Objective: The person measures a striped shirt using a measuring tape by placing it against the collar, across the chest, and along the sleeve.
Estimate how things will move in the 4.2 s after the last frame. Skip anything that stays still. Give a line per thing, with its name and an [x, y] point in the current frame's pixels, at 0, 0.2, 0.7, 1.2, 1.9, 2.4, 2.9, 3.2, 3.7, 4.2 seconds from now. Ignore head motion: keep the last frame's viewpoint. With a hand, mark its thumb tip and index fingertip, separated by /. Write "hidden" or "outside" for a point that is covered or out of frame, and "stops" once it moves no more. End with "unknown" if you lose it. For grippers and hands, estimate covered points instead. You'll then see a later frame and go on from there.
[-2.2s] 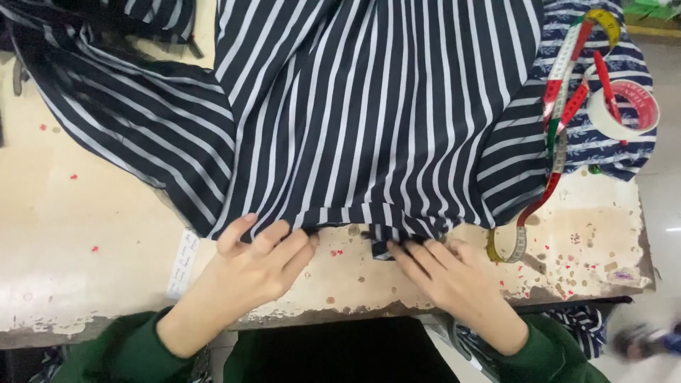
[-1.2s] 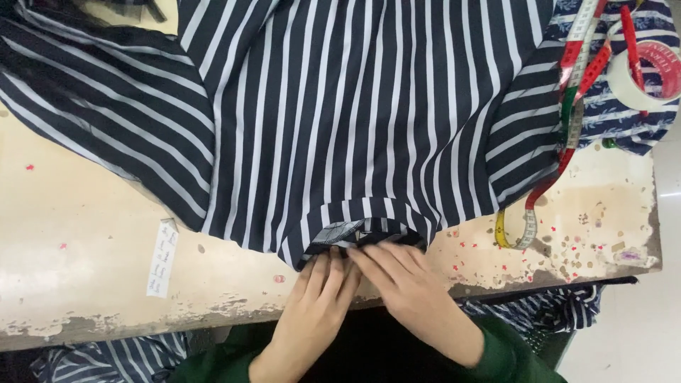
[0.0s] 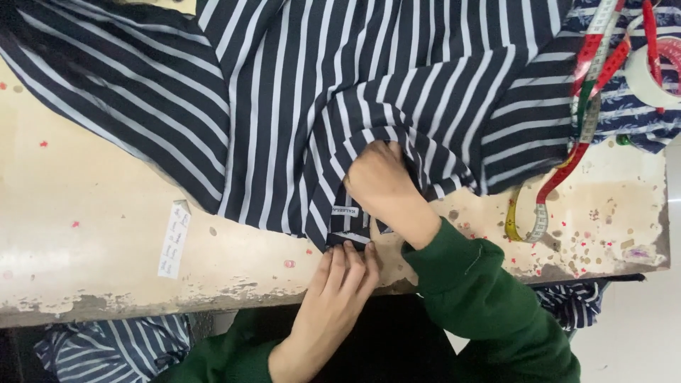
left hand: [361, 279]/[369, 248] [359, 285]/[371, 249] [361, 284]/[371, 253] [357, 282]/[369, 252] [353, 288]/[369, 258] [361, 284]/[371, 258] [358, 282]/[369, 259] [353, 286]/[367, 272] [356, 284]/[372, 260] [355, 283]/[370, 261]
right hand: [360, 173]/[363, 183] [363, 231]/[348, 210] [367, 235]/[355, 231] [356, 228]/[354, 229] [359, 217]/[361, 207] [365, 239]/[353, 235] [372, 242]/[355, 234] [364, 244]/[367, 228] [360, 236]/[355, 229] [360, 241]/[353, 234]

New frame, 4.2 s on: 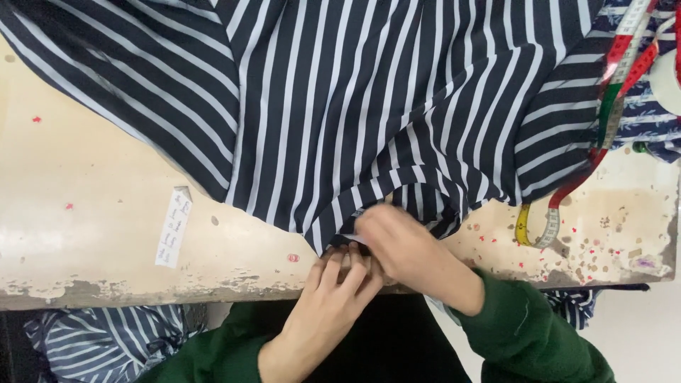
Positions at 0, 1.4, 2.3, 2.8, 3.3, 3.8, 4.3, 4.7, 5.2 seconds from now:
left hand: [357, 281]/[373, 260] [402, 281]/[402, 244] [394, 280]/[406, 250] [393, 285]/[406, 251] [393, 283]/[404, 251] [387, 282]/[401, 251] [389, 284]/[403, 251] [402, 277]/[413, 239] [402, 282]/[412, 247]
right hand: [365, 239]/[357, 231] [413, 244]/[406, 230] [397, 231]/[391, 216] [451, 227]/[442, 206] [409, 229]/[403, 227] [412, 234]/[405, 221] [403, 231]/[405, 231] [497, 207]/[504, 204] [414, 215]/[421, 222]

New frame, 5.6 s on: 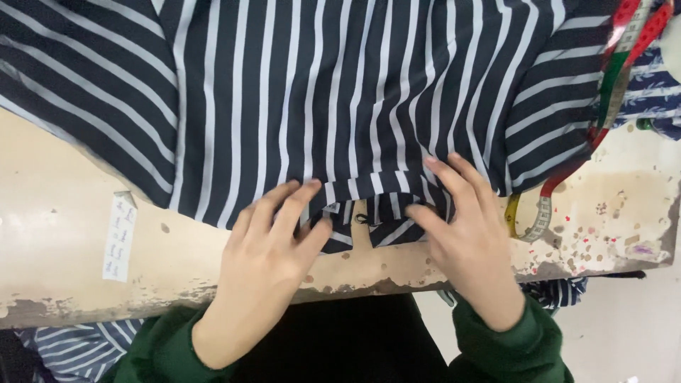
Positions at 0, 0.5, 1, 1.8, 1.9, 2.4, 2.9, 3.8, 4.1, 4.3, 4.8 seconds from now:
navy shirt with white stripes: [343, 70] [349, 64] [366, 71] [369, 77] [367, 77] [363, 76] [362, 84] [361, 89] [359, 89] [359, 87] [357, 82]
left hand: [291, 215]/[318, 225] [253, 232]/[329, 184] [404, 257]/[412, 220] [295, 240]/[334, 217] [297, 232]/[316, 233] [297, 231]/[314, 230] [339, 255]/[344, 242] [349, 273]/[354, 259] [343, 284]/[355, 256] [343, 289]/[352, 264] [347, 300]/[358, 281]
right hand: [425, 206]/[415, 209] [470, 203]/[445, 182] [486, 236]/[452, 222] [445, 218]/[424, 197] [429, 234]/[414, 211] [425, 231]/[394, 214] [373, 264]/[375, 239] [372, 275]/[368, 262] [370, 240]/[364, 229] [352, 238]/[339, 228] [340, 245]/[332, 242]

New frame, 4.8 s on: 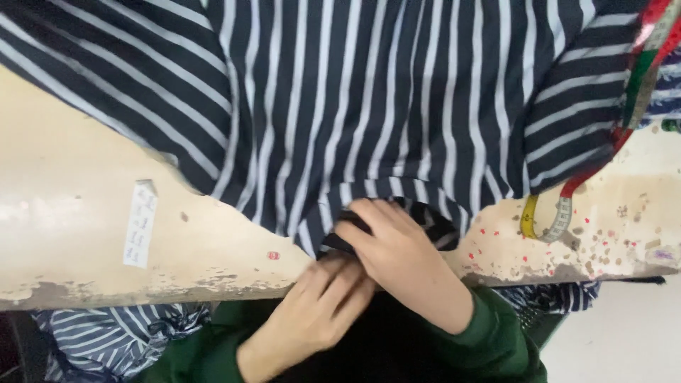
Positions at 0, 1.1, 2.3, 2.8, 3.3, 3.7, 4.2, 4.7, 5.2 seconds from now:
navy shirt with white stripes: [378, 70] [389, 36] [382, 45] [375, 55] [377, 57] [378, 50] [385, 14] [368, 7] outside
left hand: [360, 291]/[372, 274] [175, 218]/[185, 207] [359, 248]/[359, 237] [346, 246]/[354, 243] [304, 200]/[330, 190] [336, 282]/[363, 244] [202, 135]/[179, 67] outside outside
right hand: [354, 237]/[347, 233] [534, 210]/[534, 195] [420, 258]/[409, 246] [378, 245]/[375, 239] [376, 245]/[372, 235] [380, 265]/[378, 250] [500, 189]/[540, 139] outside outside

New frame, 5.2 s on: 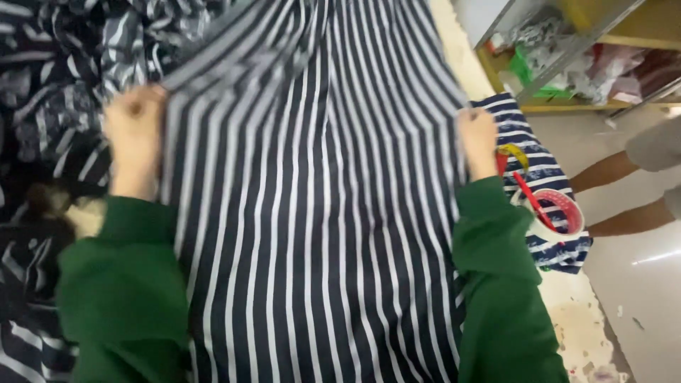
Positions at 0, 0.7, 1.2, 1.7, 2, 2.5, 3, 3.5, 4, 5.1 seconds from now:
navy shirt with white stripes: [317, 223] [303, 216] [312, 225] [322, 237] [318, 258] [308, 275] [310, 260] [288, 270] [284, 275] [301, 273]
left hand: [160, 95]/[166, 97] [154, 165]/[122, 147] [110, 276]/[114, 285] [133, 335]/outside outside/[204, 344] outside outside outside outside outside
right hand: [465, 112]/[465, 117] [483, 163]/[475, 150] [478, 241]/[484, 248] [491, 282]/[493, 249] [418, 366]/[428, 312] outside outside outside outside outside

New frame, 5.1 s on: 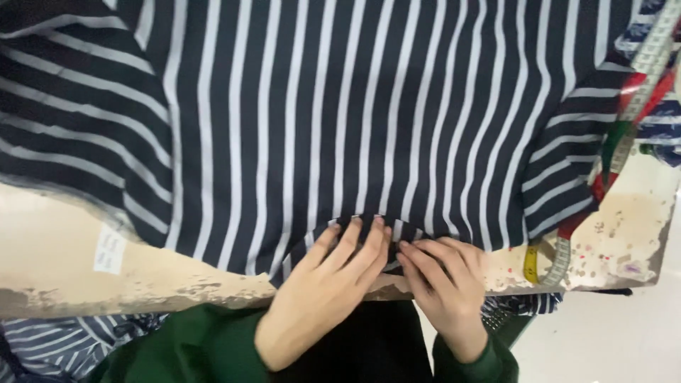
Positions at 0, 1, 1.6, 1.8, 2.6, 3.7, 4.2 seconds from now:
navy shirt with white stripes: [356, 69] [371, 69] [379, 69] [374, 75] [362, 80] [355, 87] [351, 87]
left hand: [374, 264]/[388, 233] [378, 276]/[417, 230] [386, 267]/[422, 223] [357, 289]/[398, 241] [364, 291]/[374, 270] [364, 302]/[370, 277] [363, 302]/[370, 278]
right hand: [402, 252]/[405, 246] [431, 268]/[432, 259] [440, 274]/[434, 259] [437, 274]/[433, 262] [414, 264]/[422, 254] [386, 254]/[377, 248] [375, 254]/[378, 252]

